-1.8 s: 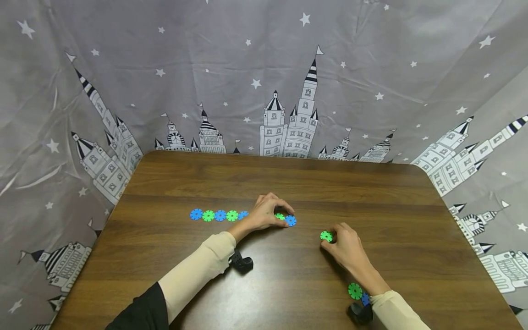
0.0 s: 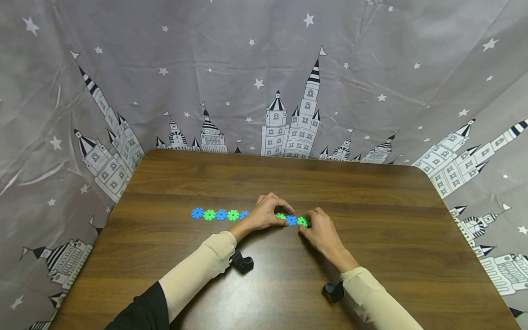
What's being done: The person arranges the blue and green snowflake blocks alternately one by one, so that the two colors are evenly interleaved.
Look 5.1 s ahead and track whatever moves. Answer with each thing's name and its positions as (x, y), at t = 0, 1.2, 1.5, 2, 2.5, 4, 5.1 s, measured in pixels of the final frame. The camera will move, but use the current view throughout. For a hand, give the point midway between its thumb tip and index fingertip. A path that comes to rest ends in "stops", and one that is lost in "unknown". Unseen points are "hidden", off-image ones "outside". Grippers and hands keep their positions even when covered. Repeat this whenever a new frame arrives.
blue snowflake block: (367, 302) (367, 302) (367, 302) (369, 300) (369, 299) (367, 296) (354, 253)
left hand: (281, 218) (289, 221) (293, 222) stops
right hand: (292, 221) (337, 255) (354, 281) (358, 300) (359, 300) (355, 296) (344, 252)

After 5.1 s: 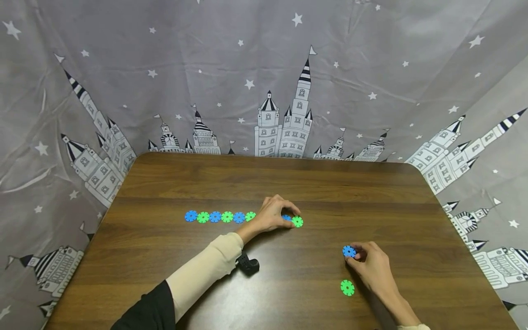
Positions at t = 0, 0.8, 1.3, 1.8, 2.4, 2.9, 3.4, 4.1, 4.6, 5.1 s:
blue snowflake block: (349, 252) (325, 224) (313, 219) (309, 222) stops
left hand: (288, 220) (288, 221) (288, 221) (288, 221) (288, 221) (288, 220) (288, 221) (299, 222) stops
right hand: (339, 252) (314, 224) (303, 219) (300, 223) (299, 224) (299, 223) (309, 233) (337, 286) (337, 292) (333, 293)

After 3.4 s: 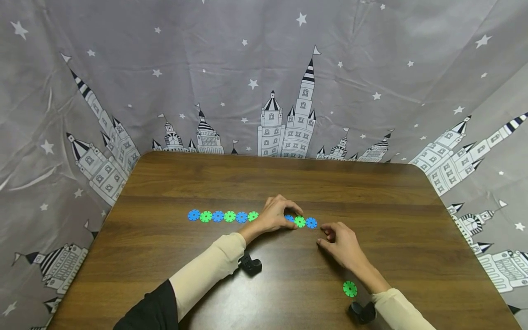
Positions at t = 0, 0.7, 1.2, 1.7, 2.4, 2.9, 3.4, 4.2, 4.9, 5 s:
green snowflake block: (350, 289) (351, 287) (350, 290) (345, 294) (334, 298) (334, 296) (339, 291) (342, 294) (347, 281) (348, 276)
left hand: (291, 221) (302, 222) stops
right hand: (311, 233) (339, 287) (339, 293) (336, 294) (328, 292) (324, 295) (329, 290) (328, 292) (334, 281) (335, 277)

